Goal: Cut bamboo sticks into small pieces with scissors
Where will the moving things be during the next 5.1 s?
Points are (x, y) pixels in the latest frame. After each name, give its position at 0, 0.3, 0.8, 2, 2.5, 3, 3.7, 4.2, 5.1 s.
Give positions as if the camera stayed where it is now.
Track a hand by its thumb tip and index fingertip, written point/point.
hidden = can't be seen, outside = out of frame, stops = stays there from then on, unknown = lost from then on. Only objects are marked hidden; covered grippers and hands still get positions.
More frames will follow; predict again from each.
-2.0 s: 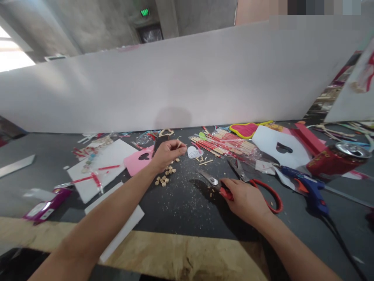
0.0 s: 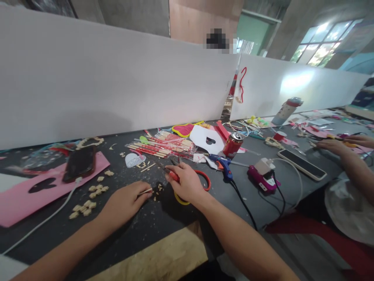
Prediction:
red-handled metal snips: (171, 173) (169, 173) (176, 158) (171, 169) (170, 169) (168, 170) (167, 174) (164, 178) (159, 183)
short bamboo stick: (146, 191) (147, 193) (131, 180) (147, 191) hidden hidden hidden (130, 169) (123, 174)
left hand: (151, 192)/(152, 195) (150, 196)/(154, 195) (133, 181)/(142, 178) (144, 192)/(149, 191) (146, 191)/(151, 192) (147, 191)/(150, 192) (148, 189)/(149, 193) (128, 171)/(131, 172) (124, 172)/(127, 175)
right hand: (167, 176)/(167, 168) (166, 177)/(176, 178) (172, 163)/(175, 170) (168, 175)/(168, 173) (168, 175)/(169, 176) (168, 176)/(168, 176) (167, 179)/(166, 177) (168, 183)/(164, 181) (158, 191)/(157, 186)

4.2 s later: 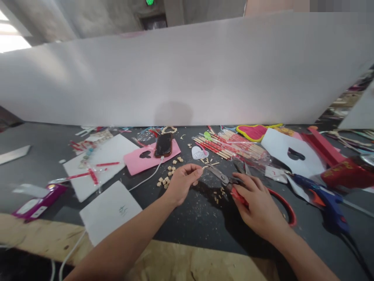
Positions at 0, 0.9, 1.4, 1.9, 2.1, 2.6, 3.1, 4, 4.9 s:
red-handled metal snips: (233, 189) (226, 192) (228, 195) (229, 197) (228, 196) (229, 199) stops
short bamboo stick: (203, 168) (198, 171) (201, 172) (201, 173) (200, 172) (201, 175) stops
left hand: (203, 169)/(203, 171) (200, 170)/(200, 173) (202, 172)/(202, 174) (203, 175)/(201, 179) (202, 175)/(201, 180) (204, 177)/(202, 182) (204, 177)/(202, 180) (206, 179)/(204, 181) (205, 179)/(205, 184)
right hand: (237, 196)/(231, 192) (226, 201)/(224, 194) (226, 200)/(226, 178) (232, 199)/(228, 186) (232, 199)/(226, 182) (234, 202)/(226, 185) (234, 200)/(225, 183) (234, 199)/(226, 183) (235, 203)/(226, 187)

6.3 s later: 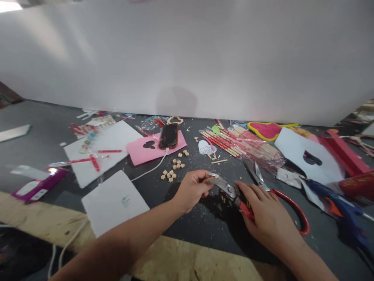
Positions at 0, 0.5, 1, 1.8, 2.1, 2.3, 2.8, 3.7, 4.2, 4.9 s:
red-handled metal snips: (238, 201) (239, 203) (238, 199) (237, 201) (238, 202) (236, 199) (258, 199) (329, 251) (247, 209) (233, 215)
short bamboo stick: (213, 175) (212, 176) (212, 174) (213, 175) (213, 175) (212, 175) (209, 170) (213, 178) (210, 175) (221, 189)
left hand: (216, 182)/(216, 184) (218, 183)/(218, 186) (218, 181)/(215, 179) (217, 181)/(215, 182) (218, 183)/(215, 183) (216, 180)/(214, 181) (212, 174)/(211, 177) (216, 180)/(214, 181) (214, 178)/(212, 183) (224, 192)/(223, 197)
right hand: (244, 203)/(235, 184) (246, 206)/(235, 186) (244, 205)/(237, 186) (244, 204)/(236, 184) (247, 206)/(236, 186) (244, 205)/(236, 185) (266, 207)/(262, 209) outside/(311, 251) (249, 228)/(236, 211) (242, 242)/(232, 226)

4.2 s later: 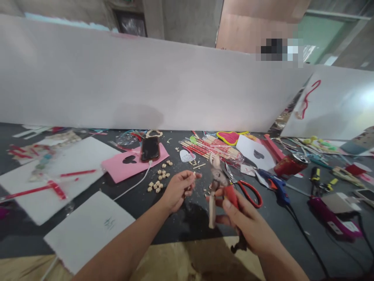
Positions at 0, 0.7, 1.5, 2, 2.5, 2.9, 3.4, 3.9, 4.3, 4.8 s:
red-handled metal snips: (221, 191) (214, 201) (317, 158) hidden hidden hidden hidden hidden hidden hidden
yellow and black pliers: (320, 185) (320, 185) (320, 185) (302, 165) (283, 142) (265, 122) (209, 172) (210, 166) (212, 171) (214, 179)
short bamboo stick: (193, 175) (203, 184) (203, 186) (200, 184) (200, 184) (193, 177) (192, 179) (194, 180) (200, 185) (191, 169)
left hand: (197, 176)/(196, 182) (206, 185)/(205, 190) (205, 185)/(207, 191) (202, 182)/(204, 189) (203, 182)/(205, 189) (198, 177)/(201, 185) (202, 183)/(206, 184) (204, 183)/(206, 184) (214, 191)/(214, 189) (192, 168)/(200, 170)
right hand: (224, 202)/(215, 196) (221, 216)/(214, 210) (324, 139)/(315, 140) unknown

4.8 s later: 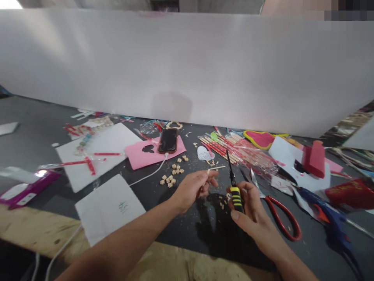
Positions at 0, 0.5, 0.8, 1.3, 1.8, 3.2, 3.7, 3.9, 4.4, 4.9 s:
yellow and black pliers: (234, 189) (221, 196) (222, 196) (223, 197) (226, 200) (227, 199) (222, 193) (225, 191) stops
short bamboo stick: (208, 173) (204, 169) (203, 170) (206, 173) (211, 180) (210, 179) (204, 172) stops
left hand: (210, 173)/(219, 177) (206, 169)/(206, 173) (209, 174)/(208, 177) (210, 176)/(210, 181) (213, 182)/(214, 186) (215, 182)/(215, 187) (206, 175)/(207, 181) (207, 175)/(208, 180) (207, 174)/(209, 182) (209, 175)/(210, 183)
right hand: (234, 208)/(236, 188) (224, 219)/(223, 201) (222, 223)/(225, 201) (227, 218)/(225, 184) (226, 214)/(227, 181) (229, 211)/(227, 182) (227, 209)/(228, 206) (233, 206)/(228, 196) (233, 206)/(227, 194) (229, 206)/(233, 200)

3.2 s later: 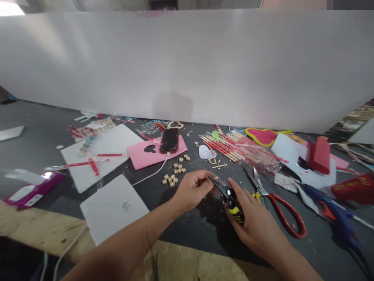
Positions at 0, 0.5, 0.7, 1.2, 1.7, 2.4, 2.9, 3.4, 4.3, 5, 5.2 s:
yellow and black pliers: (230, 197) (226, 191) (228, 189) (228, 188) (229, 189) (229, 189) (230, 190) (231, 193) (232, 191) (235, 191) (232, 190)
short bamboo stick: (212, 177) (206, 170) (206, 170) (206, 172) (207, 172) (208, 172) (212, 174) (211, 178) (211, 176) (215, 181) (214, 181)
left hand: (217, 180)/(217, 186) (208, 173)/(209, 179) (209, 173)/(210, 178) (209, 172)/(211, 180) (211, 173)/(212, 181) (211, 173)/(209, 178) (210, 176)/(210, 180) (215, 180)/(210, 185) (215, 179)/(216, 182) (218, 181)/(215, 187) (219, 181)/(216, 186)
right hand: (232, 209)/(230, 180) (230, 207)/(231, 204) (236, 204)/(231, 194) (236, 204)/(229, 192) (232, 204)/(236, 198) (240, 204)/(232, 193) (243, 205)/(233, 192) (236, 205)/(232, 197) (243, 205)/(237, 199) (247, 203)/(236, 191) (246, 203)/(233, 188)

